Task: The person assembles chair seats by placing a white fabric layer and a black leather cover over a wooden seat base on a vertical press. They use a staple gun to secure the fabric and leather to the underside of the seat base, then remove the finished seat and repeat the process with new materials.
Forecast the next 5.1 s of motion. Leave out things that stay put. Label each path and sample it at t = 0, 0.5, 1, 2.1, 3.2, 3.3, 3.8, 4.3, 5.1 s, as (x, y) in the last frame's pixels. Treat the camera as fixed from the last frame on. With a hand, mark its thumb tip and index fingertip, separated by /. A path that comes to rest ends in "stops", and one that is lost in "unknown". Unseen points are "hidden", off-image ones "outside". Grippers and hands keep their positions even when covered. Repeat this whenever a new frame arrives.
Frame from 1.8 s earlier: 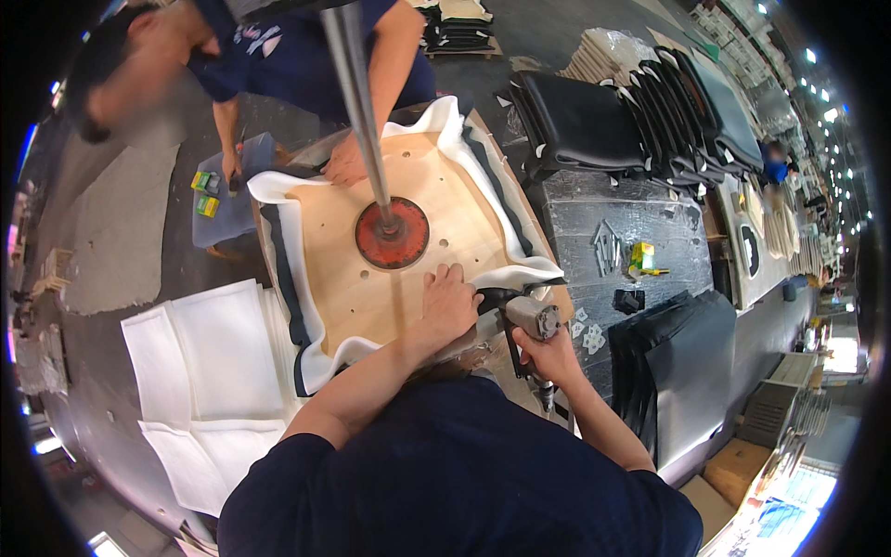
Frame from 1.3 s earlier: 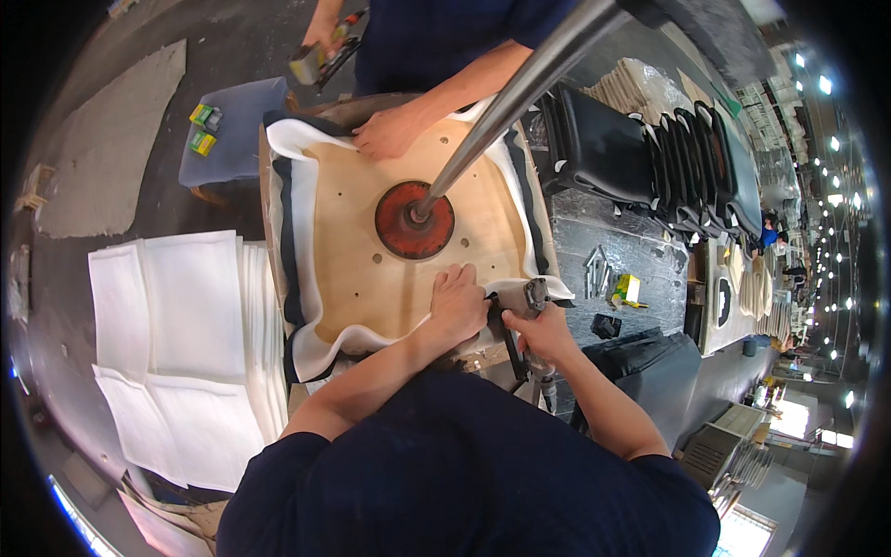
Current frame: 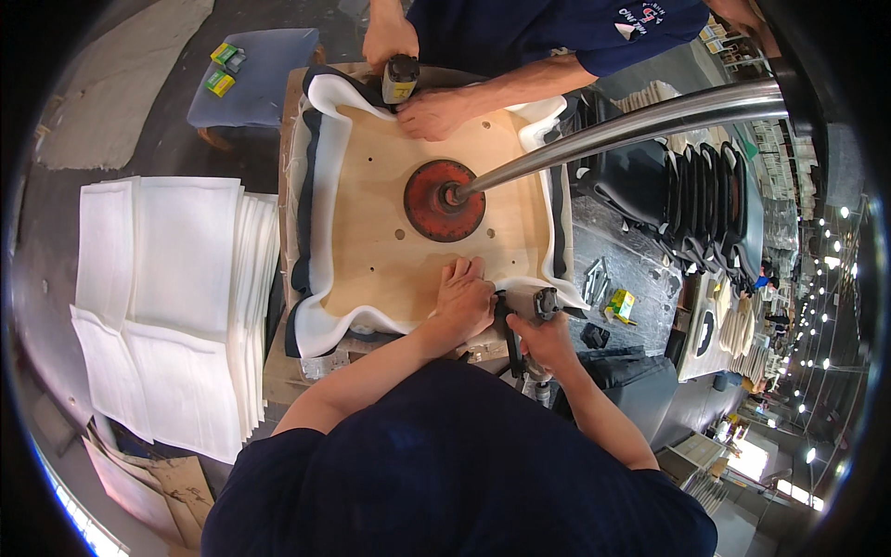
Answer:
grey pneumatic staple gun: (528, 306) (531, 299) (532, 293) (513, 332) (460, 329) (482, 351) (538, 315) (536, 300) (534, 306)
left hand: (493, 303)/(487, 299) (482, 329)/(481, 317) (408, 338)/(404, 327) (417, 315)/(403, 317) (420, 312)/(416, 311) (434, 308)/(429, 301) (494, 302)/(487, 284) (497, 295)/(493, 287) (492, 299)/(481, 296)
right hand: (508, 316)/(517, 325) (509, 308)/(516, 312) (513, 303)/(522, 303) (489, 344)/(496, 339) (437, 342)/(444, 336) (458, 352)/(464, 340) (519, 320)/(523, 318) (514, 310)/(523, 319) (512, 317)/(520, 319)

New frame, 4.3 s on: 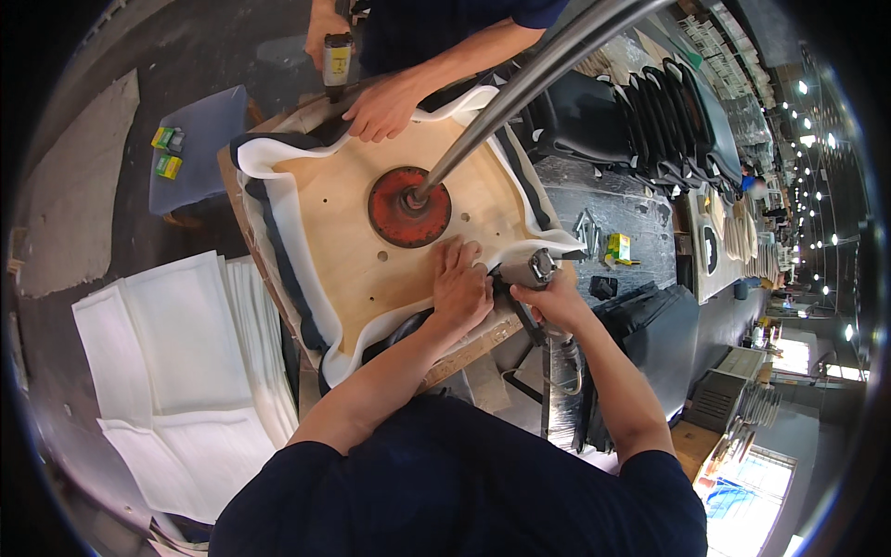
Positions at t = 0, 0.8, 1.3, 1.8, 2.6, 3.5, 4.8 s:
grey pneumatic staple gun: (528, 273) (528, 279) (524, 274) (516, 285) (511, 296) (515, 308) (502, 317)
left hand: (489, 280)/(483, 274) (486, 286)/(474, 287) (484, 291)/(473, 290) (477, 295)/(470, 295) (471, 298)/(464, 296) (467, 309)/(453, 299) (455, 309)/(450, 303)
right hand: (510, 290)/(523, 295) (510, 298)/(519, 296) (504, 294)/(516, 288) (499, 307)/(511, 297) (495, 316)/(504, 303) (497, 326)/(500, 316) (481, 334)/(489, 323)

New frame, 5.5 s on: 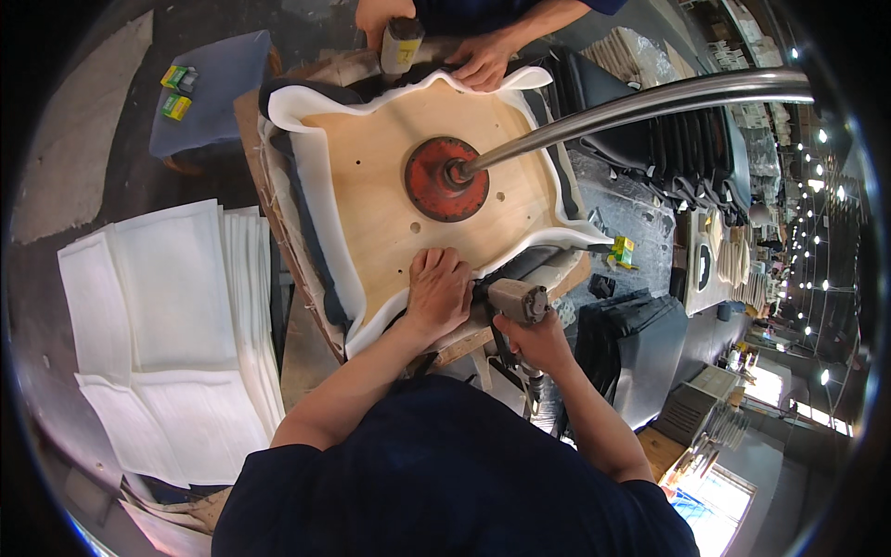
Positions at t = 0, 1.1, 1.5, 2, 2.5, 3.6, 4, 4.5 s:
grey pneumatic staple gun: (517, 305) (506, 299) (500, 306) (498, 309) (491, 306) (524, 366) (544, 286) (537, 268)
left hand: (469, 286)/(465, 278) (461, 299)/(451, 247) (459, 298)/(448, 240) (443, 297)/(439, 243) (439, 296)/(437, 246) (480, 319)/(491, 280) (472, 323)/(481, 288) (478, 324)/(484, 290)
right hand: (496, 321)/(500, 308) (484, 314)/(490, 308) (479, 318)/(485, 306) (476, 323)/(483, 317) (468, 322)/(477, 303) (504, 370)/(511, 356) (525, 297)/(527, 291) (519, 282)/(527, 282)

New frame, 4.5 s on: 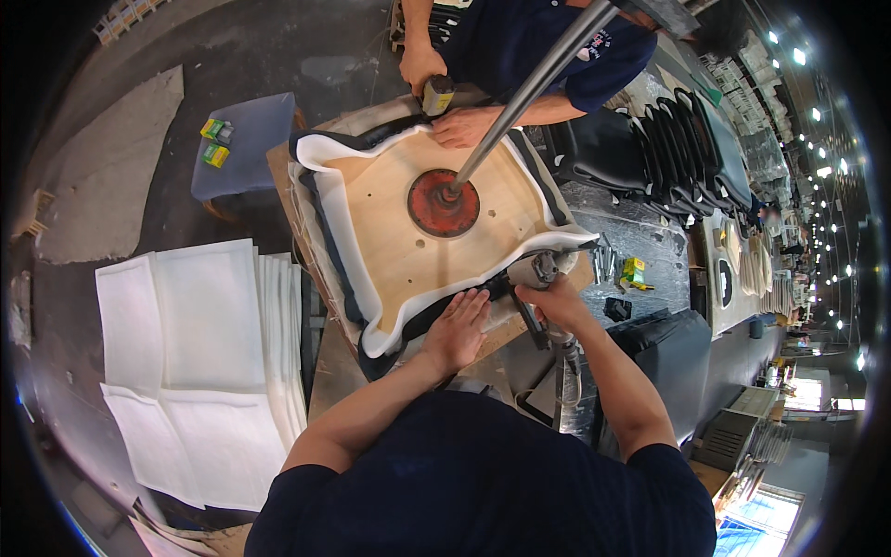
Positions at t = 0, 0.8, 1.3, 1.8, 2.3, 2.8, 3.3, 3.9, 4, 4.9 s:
grey pneumatic staple gun: (532, 276) (538, 288) (536, 364) (504, 322) (498, 326) (508, 332) (528, 391) (520, 350) (522, 348) (525, 342)
left hand: (485, 335)/(487, 302) (481, 336)/(486, 302) (455, 365)/(462, 331) (456, 366)/(461, 337) (363, 332)/(352, 302) (377, 347)/(374, 315) (428, 371)/(441, 345) (401, 319)/(395, 312) (419, 322)/(415, 313) (486, 306)/(475, 304)
right hand: (516, 289)/(526, 291) (520, 299)/(524, 297) (519, 371)/(522, 363) (484, 339)/(490, 329) (476, 333)/(488, 321) (488, 335)/(497, 327) (506, 394)/(510, 385) (501, 352)/(508, 352) (502, 350)/(510, 347) (504, 349)/(515, 334)

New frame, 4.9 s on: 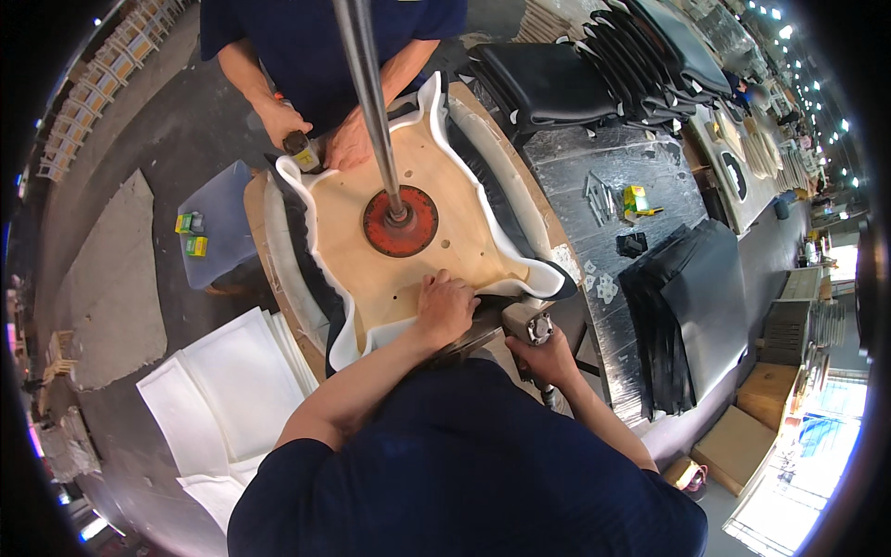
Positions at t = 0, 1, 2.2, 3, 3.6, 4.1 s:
grey pneumatic staple gun: (528, 326) (515, 291) (503, 287) (473, 320) (453, 323) (502, 325)
left hand: (478, 302)/(467, 304) (480, 300)/(472, 297) (417, 340)/(408, 330) (421, 326)/(415, 331) (422, 324)/(421, 325) (461, 309)/(447, 292)
right hand: (507, 341)/(516, 320) (494, 304)/(506, 312) (481, 304)/(495, 298) (452, 334)/(462, 331) (428, 339)/(438, 338) (479, 337)/(487, 329)

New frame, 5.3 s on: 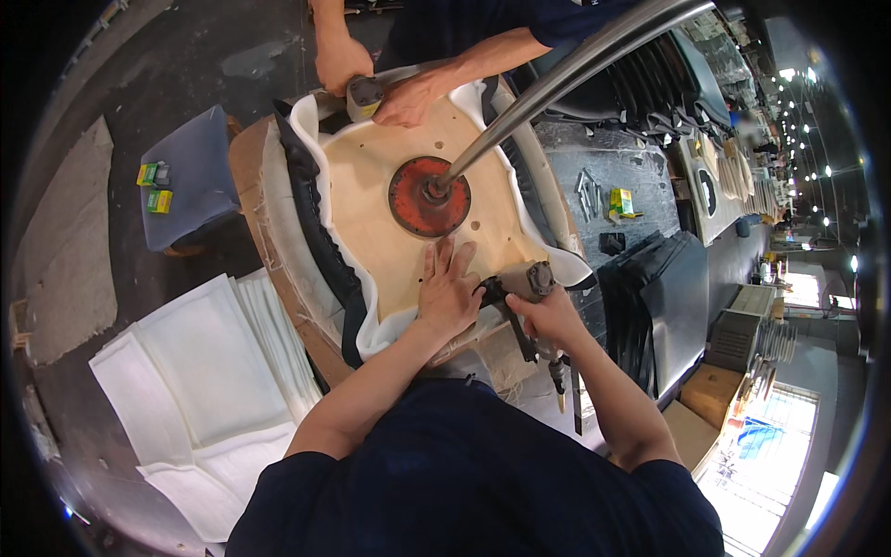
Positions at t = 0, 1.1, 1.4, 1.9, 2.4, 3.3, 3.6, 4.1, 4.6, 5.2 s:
grey pneumatic staple gun: (526, 287) (515, 286) (510, 291) (508, 292) (506, 288) (493, 298) (496, 294) (493, 299) (527, 386) (572, 329)
left hand: (482, 293)/(473, 289) (472, 291)/(465, 283) (468, 290)/(462, 283) (461, 291)/(457, 283) (462, 299)/(445, 253) (457, 303)/(441, 246) (449, 298)/(442, 246) (439, 292)/(444, 247) (485, 330)/(497, 297) (466, 328)/(473, 293)
right hand: (507, 299)/(516, 303) (494, 299)/(504, 299) (491, 304)/(500, 306) (486, 304)/(497, 310) (484, 301)/(493, 306) (471, 311)/(482, 319) (473, 306)/(484, 314) (468, 315)/(478, 315) (512, 396)/(529, 372) (562, 331)/(570, 325)

